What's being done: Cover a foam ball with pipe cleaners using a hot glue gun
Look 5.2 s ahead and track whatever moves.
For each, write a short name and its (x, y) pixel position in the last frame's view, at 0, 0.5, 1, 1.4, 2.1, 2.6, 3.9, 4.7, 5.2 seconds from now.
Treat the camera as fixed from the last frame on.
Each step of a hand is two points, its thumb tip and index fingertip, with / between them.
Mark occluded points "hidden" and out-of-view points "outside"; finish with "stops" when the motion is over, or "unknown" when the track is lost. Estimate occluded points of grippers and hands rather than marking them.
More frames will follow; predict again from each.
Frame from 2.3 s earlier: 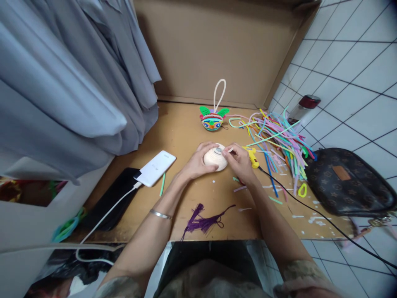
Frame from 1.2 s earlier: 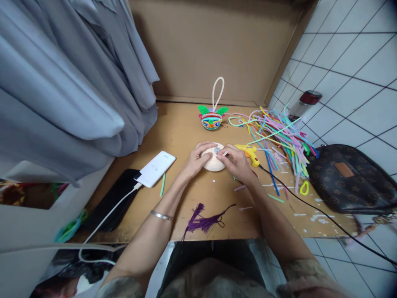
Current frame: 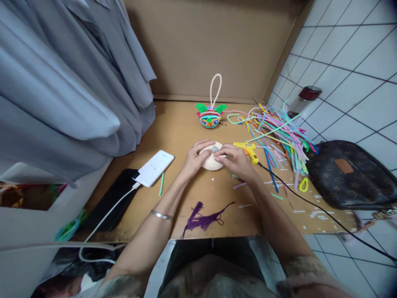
left hand: (211, 151)/(215, 145) (213, 152)/(216, 145) (211, 152)/(215, 145) (212, 154)/(217, 146) (213, 154)/(208, 143) stops
right hand: (213, 157)/(214, 161) (216, 147)/(220, 151) (215, 151)/(219, 148) (218, 147)/(225, 150) (220, 149)/(215, 146) (219, 151)/(212, 148) (220, 150)/(214, 144) (221, 151)/(211, 142) (221, 152)/(211, 143)

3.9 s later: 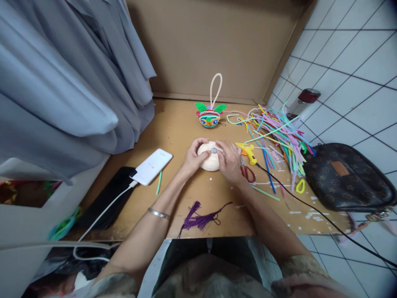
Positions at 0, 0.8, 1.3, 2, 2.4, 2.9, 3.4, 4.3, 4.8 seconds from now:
foam ball wrapped in cream pipe cleaner: (210, 156) (209, 156) (210, 157) (212, 155) (213, 155) (216, 155) (210, 149) (207, 144) (207, 142)
yellow hot glue gun: (247, 151) (247, 151) (247, 151) (247, 151) (247, 151) (247, 151) (242, 146) (243, 131) (234, 116)
left hand: (211, 152)/(206, 144) (211, 154)/(206, 144) (212, 154)/(207, 144) (202, 150)/(205, 151) (213, 156)/(214, 150) (221, 163)/(217, 147) (208, 154)/(207, 139) (212, 152)/(200, 135) (210, 151)/(202, 132)
right hand: (218, 150)/(213, 144) (219, 151)/(210, 142) (219, 152)/(209, 142) (220, 150)/(212, 144) (221, 150)/(214, 143) (225, 145)/(222, 138) (248, 138)/(246, 137) (243, 137)/(244, 143) (234, 126)/(238, 120)

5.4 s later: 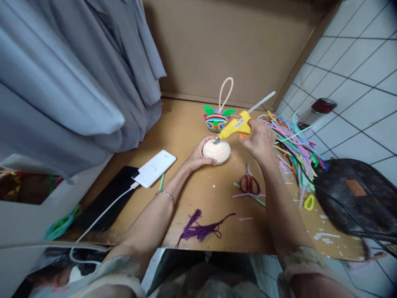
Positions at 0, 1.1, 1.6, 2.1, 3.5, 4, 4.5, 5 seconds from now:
yellow hot glue gun: (238, 126) (236, 125) (235, 124) (235, 124) hidden hidden hidden (246, 152)
right hand: (240, 134)/(243, 130) (241, 135)/(241, 131) (242, 132)/(240, 125) (242, 132)/(241, 124) (217, 142)/(218, 141) (221, 139)/(219, 142) (224, 138)/(221, 141) (247, 149)/(251, 149)

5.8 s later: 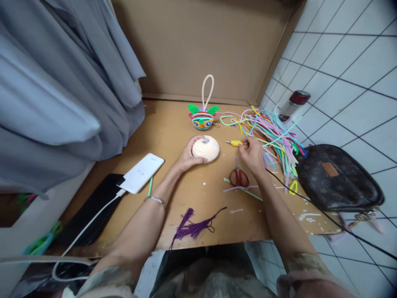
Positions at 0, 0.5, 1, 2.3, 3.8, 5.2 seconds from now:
left hand: (207, 161)/(203, 139) (207, 161)/(204, 138) (207, 162)/(205, 139) (204, 143)/(204, 141) (205, 146)/(204, 142) (204, 148)/(205, 143)
right hand: (239, 145)/(238, 143) (207, 136)/(206, 139) (211, 136)/(211, 140) (210, 142)/(207, 146) (213, 145)/(212, 147) (211, 145)/(210, 145)

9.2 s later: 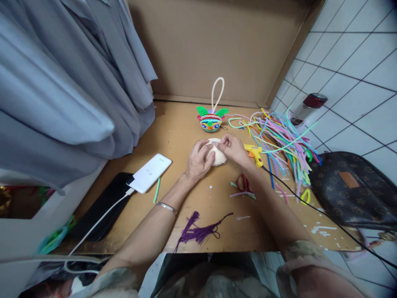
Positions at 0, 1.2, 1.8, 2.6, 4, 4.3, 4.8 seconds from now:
left hand: (214, 153)/(213, 147) (219, 161)/(213, 148) (221, 162)/(214, 147) (220, 161)/(213, 146) (222, 165)/(217, 150) stops
right hand: (216, 144)/(222, 146) (215, 149)/(216, 151) (217, 150)/(215, 150) (216, 149)/(214, 150) (217, 151)/(220, 150) stops

